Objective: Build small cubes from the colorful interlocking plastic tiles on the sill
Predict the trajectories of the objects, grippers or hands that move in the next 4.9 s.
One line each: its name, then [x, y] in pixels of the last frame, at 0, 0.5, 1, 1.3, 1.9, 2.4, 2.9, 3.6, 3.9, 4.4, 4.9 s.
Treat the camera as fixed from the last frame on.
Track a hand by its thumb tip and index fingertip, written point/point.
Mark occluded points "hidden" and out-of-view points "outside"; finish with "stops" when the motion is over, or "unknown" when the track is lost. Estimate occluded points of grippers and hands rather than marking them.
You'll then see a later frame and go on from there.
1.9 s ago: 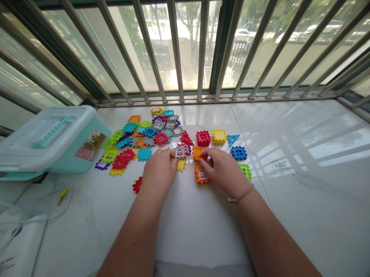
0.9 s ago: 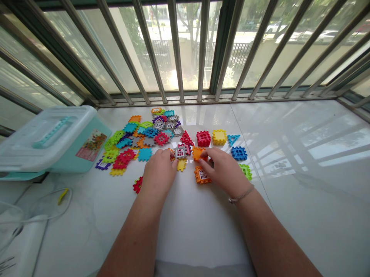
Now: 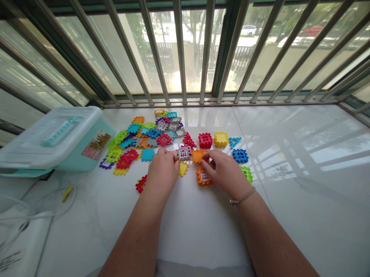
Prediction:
gray square frame tile: [184, 153] [182, 153] [182, 151] [182, 151] [182, 151] [182, 151] [183, 153] [185, 156] [184, 156] [194, 152] [207, 148]
left hand: [176, 161]/[175, 161] [177, 162]/[175, 161] [177, 160]/[178, 161] [189, 161]/[190, 161] [189, 162]/[194, 161] [187, 160]/[193, 158] [184, 163]/[183, 156] [186, 164]/[188, 152] [184, 163]/[186, 153] [195, 158]/[192, 153] [203, 164]/[206, 156]
right hand: [204, 162]/[204, 162] [204, 161]/[203, 162] [205, 160]/[204, 161] [211, 154]/[211, 155] [210, 157]/[209, 158] [211, 156]/[210, 155] [210, 155]/[209, 156] [210, 155]/[209, 156] [209, 155]/[208, 157] [203, 157]/[199, 157] [202, 153]/[204, 155]

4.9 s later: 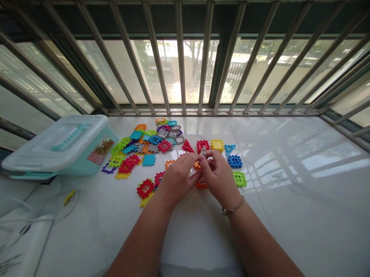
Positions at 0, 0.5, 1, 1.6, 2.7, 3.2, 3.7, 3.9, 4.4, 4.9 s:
gray square frame tile: [204, 153] [251, 144] [249, 151] [248, 148] stops
orange square tile with label residue: [169, 164] [169, 164] [169, 164] [169, 166] [194, 157] [197, 158] [191, 155] [197, 159] [196, 159] [195, 157]
small white barcode sticker: hidden hidden hidden [172, 166] [194, 161] [197, 161] [211, 150] hidden hidden hidden
left hand: [201, 168]/[204, 161] [186, 157]/[189, 158] [167, 156]/[170, 155] [175, 169]/[171, 163] [196, 156]/[193, 156] [198, 158]/[196, 157] [190, 154]/[190, 157] [192, 156]/[193, 158] [193, 156]/[194, 157] [190, 154]/[190, 154]
right hand: [200, 158]/[202, 161] [252, 148]/[253, 148] [249, 156]/[251, 153] [226, 153]/[226, 151] [196, 166]/[197, 157] [198, 166]/[196, 158] [216, 155]/[212, 152] [205, 162]/[200, 159] [202, 169]/[196, 163] [193, 169]/[195, 167]

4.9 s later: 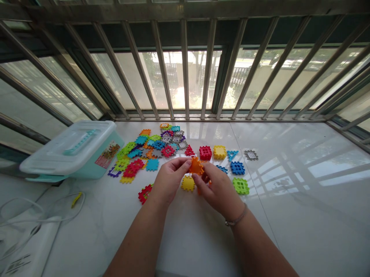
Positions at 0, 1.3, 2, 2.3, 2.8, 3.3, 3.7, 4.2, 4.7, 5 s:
left hand: [192, 160]/[192, 160] [195, 163]/[190, 169] [196, 163]/[191, 169] [195, 162]/[192, 169] [194, 162]/[191, 166] [193, 162]/[189, 163] stops
right hand: [195, 175]/[197, 174] [196, 173]/[200, 161] [197, 173]/[197, 166] [196, 174]/[197, 167] [196, 174]/[198, 170] [196, 175]/[198, 171] stops

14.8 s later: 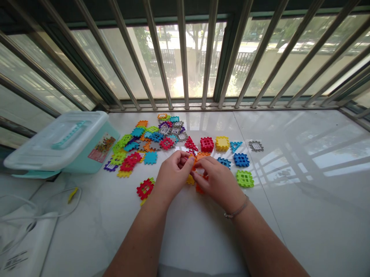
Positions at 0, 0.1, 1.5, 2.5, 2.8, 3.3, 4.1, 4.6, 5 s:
orange square tile with label residue: [195, 161] [195, 160] [196, 159] [201, 162] [199, 161] [234, 146] [213, 153] [200, 158] [200, 159]
left hand: [195, 157]/[192, 159] [195, 157]/[191, 159] [194, 157]/[195, 161] [204, 163]/[205, 159] [199, 163]/[202, 160] [182, 148]/[184, 154] [189, 158]/[190, 160] [200, 162]/[196, 160] [195, 156]/[192, 155]
right hand: [193, 173]/[194, 170] [193, 173]/[194, 170] [198, 168]/[198, 160] [200, 169]/[200, 155] [198, 170]/[200, 154] [224, 152]/[240, 141] [208, 160]/[213, 154] [199, 169]/[200, 162] [198, 167]/[202, 160]

